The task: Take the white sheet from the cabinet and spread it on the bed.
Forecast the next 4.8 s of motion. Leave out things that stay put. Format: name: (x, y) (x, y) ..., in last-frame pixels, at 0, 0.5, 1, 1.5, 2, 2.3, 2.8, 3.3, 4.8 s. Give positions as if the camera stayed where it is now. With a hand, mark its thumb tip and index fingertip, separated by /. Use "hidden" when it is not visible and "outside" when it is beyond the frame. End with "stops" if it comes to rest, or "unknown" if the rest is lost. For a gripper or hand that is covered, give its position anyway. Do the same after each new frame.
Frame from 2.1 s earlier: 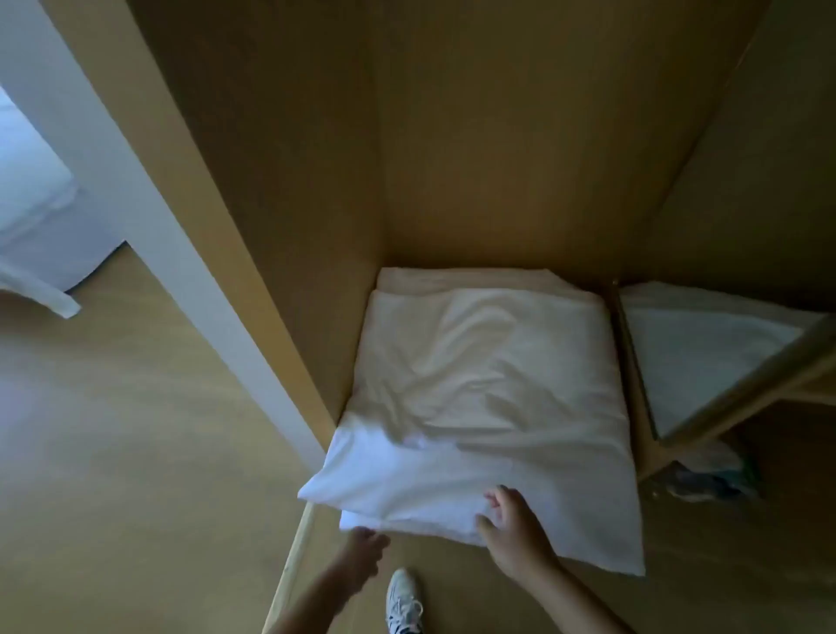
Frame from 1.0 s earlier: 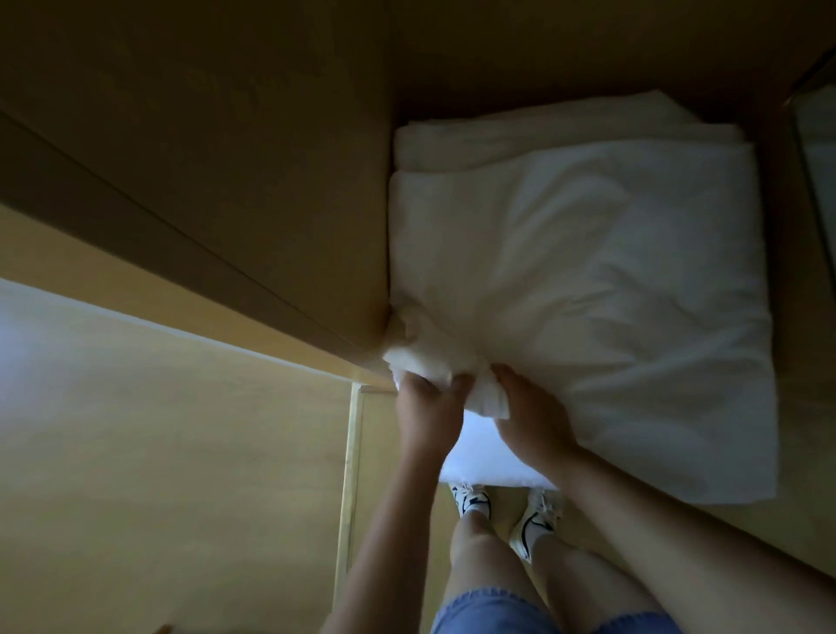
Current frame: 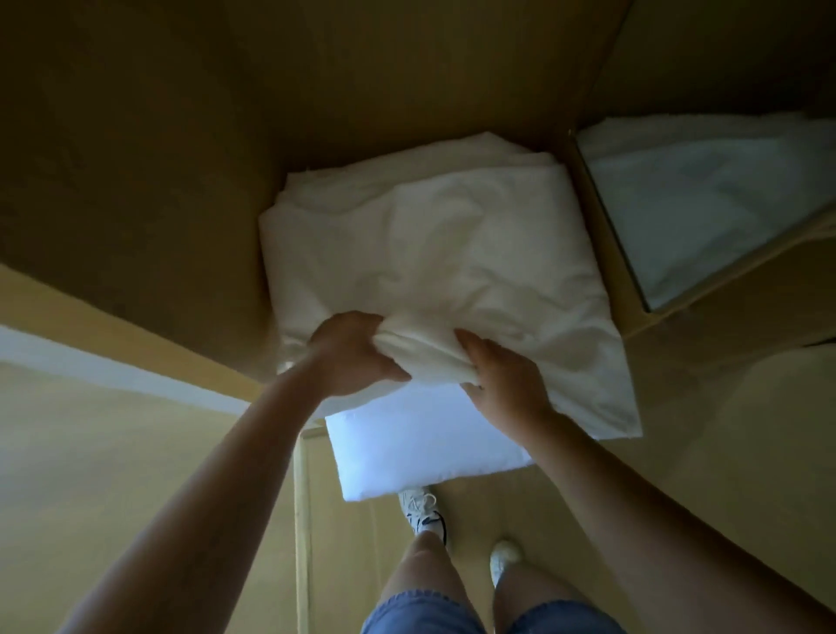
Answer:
white sheet: (451, 288) outside outside outside outside outside outside outside outside
left hand: (412, 374)/(403, 339) outside outside outside outside outside outside outside outside
right hand: (461, 389)/(459, 326) (518, 606)/(478, 569) outside outside outside outside outside outside outside

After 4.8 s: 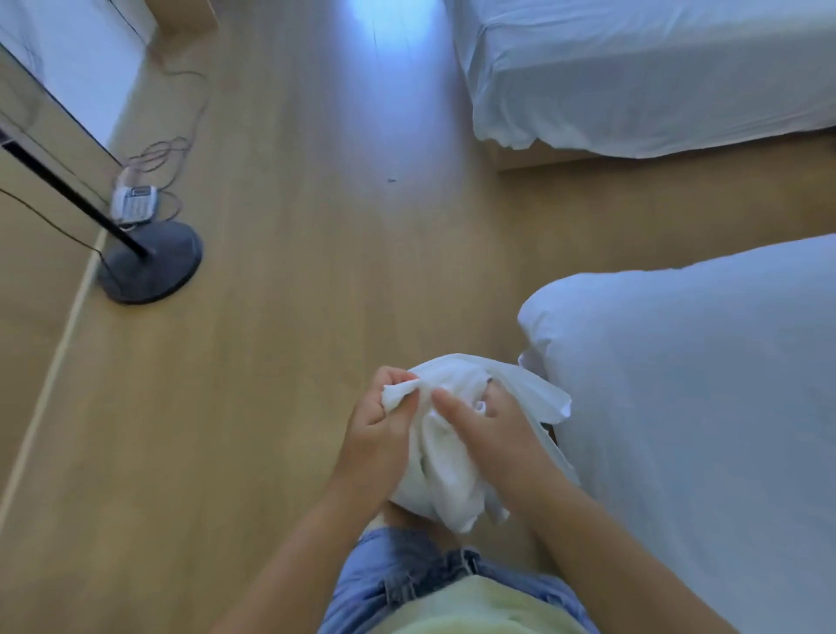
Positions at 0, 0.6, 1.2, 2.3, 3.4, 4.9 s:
white sheet: (451, 438) (541, 81) outside outside outside outside
left hand: (419, 383)/(424, 393) (522, 41)/(528, 38) outside outside outside outside
right hand: (435, 389)/(433, 395) (566, 96)/(572, 78) outside outside outside outside

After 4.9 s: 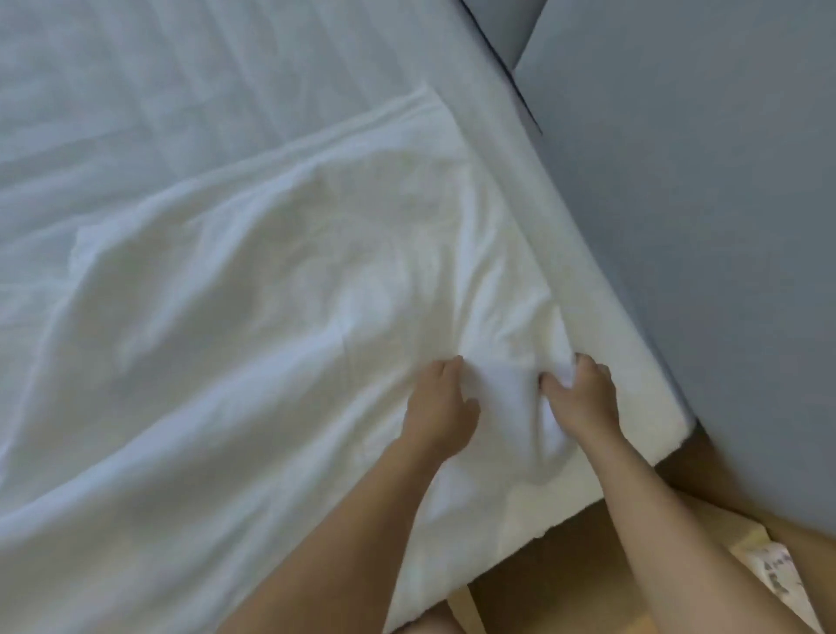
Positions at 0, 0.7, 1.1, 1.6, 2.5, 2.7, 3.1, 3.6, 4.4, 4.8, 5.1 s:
white sheet: (274, 379) (326, 377) (204, 421) (141, 476) outside outside outside outside outside outside outside
left hand: (476, 398)/(455, 357) (362, 154)/(307, 191) (394, 433)/(394, 385) (96, 458)/(55, 430) outside outside outside outside outside outside outside
right hand: (541, 377)/(558, 369) (378, 303)/(357, 309) (284, 338)/(319, 257) (213, 575)/(226, 562) outside outside outside outside outside outside outside

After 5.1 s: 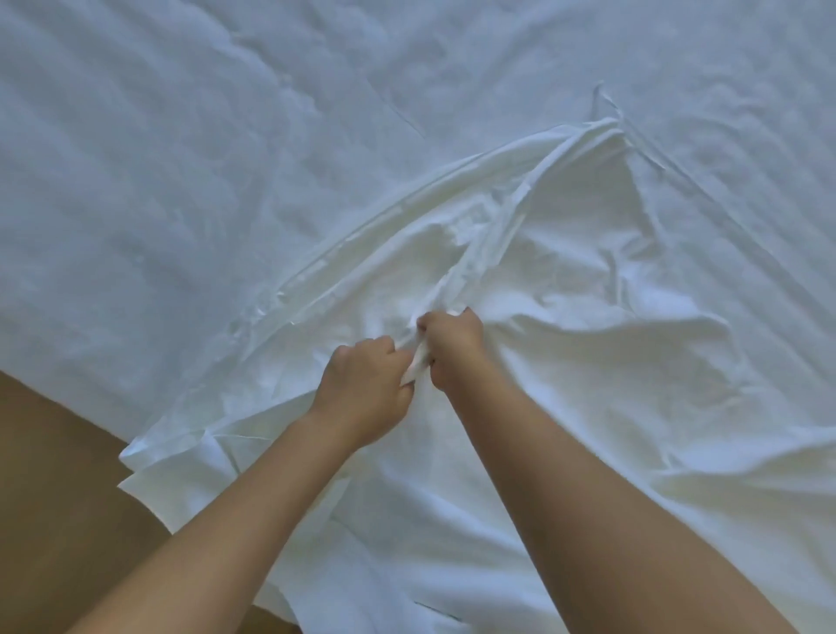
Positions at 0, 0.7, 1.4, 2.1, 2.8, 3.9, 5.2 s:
white sheet: (549, 392) (564, 406) (639, 471) (578, 510) outside (13, 66) (466, 273)
left hand: (414, 362)/(398, 365) (488, 344)/(469, 309) (617, 380)/(623, 333) (408, 447)/(395, 465) outside outside (425, 305)/(436, 309)
right hand: (421, 320)/(424, 306) (507, 353)/(498, 329) (599, 425)/(602, 417) (546, 384)/(554, 386) outside (25, 138)/(69, 104) (513, 298)/(578, 248)

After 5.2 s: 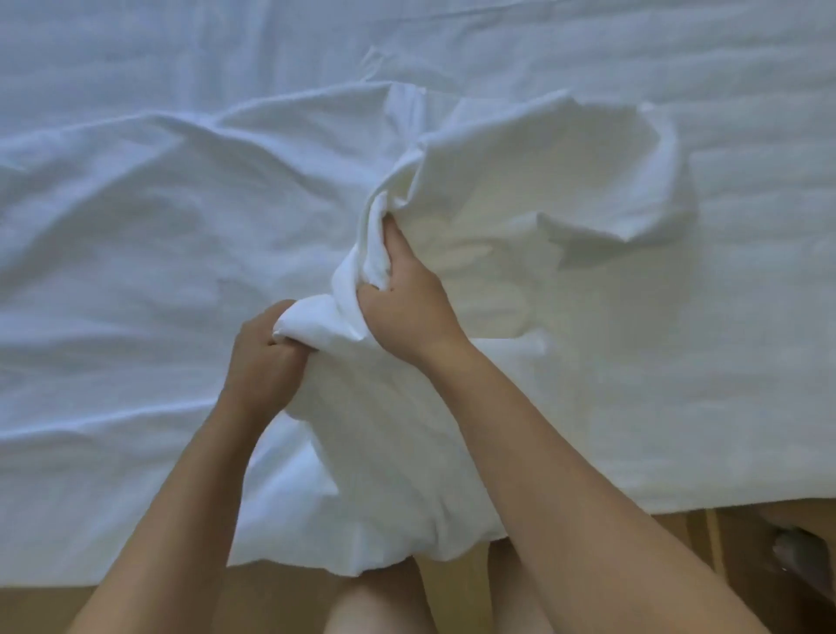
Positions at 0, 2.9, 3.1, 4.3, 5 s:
white sheet: (313, 288) (301, 395) (442, 345) outside outside
left hand: (304, 334)/(327, 325) (670, 378)/(668, 422) outside outside outside

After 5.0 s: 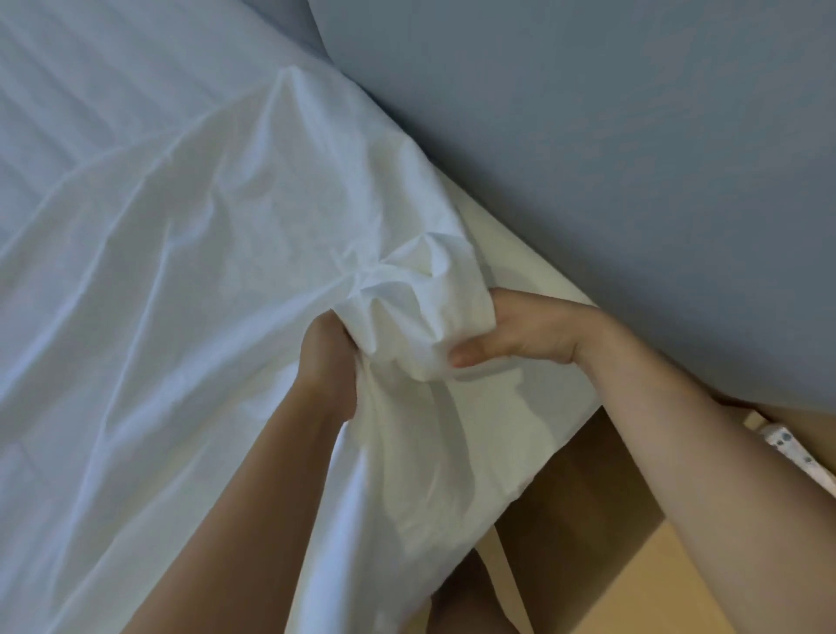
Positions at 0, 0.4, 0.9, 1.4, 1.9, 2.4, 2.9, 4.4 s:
white sheet: (235, 340) (290, 342) (342, 352) (331, 409) (243, 545) outside (287, 306) (287, 306)
left hand: (372, 318)/(389, 317) (522, 364)/(521, 372) (506, 360)/(511, 380) (502, 583)/(487, 515) outside/(331, 628) outside outside outside
right hand: (437, 370)/(420, 328) (534, 294)/(561, 251) (558, 424)/(564, 412) (550, 497)/(544, 504) (399, 596)/(410, 594) outside outside outside

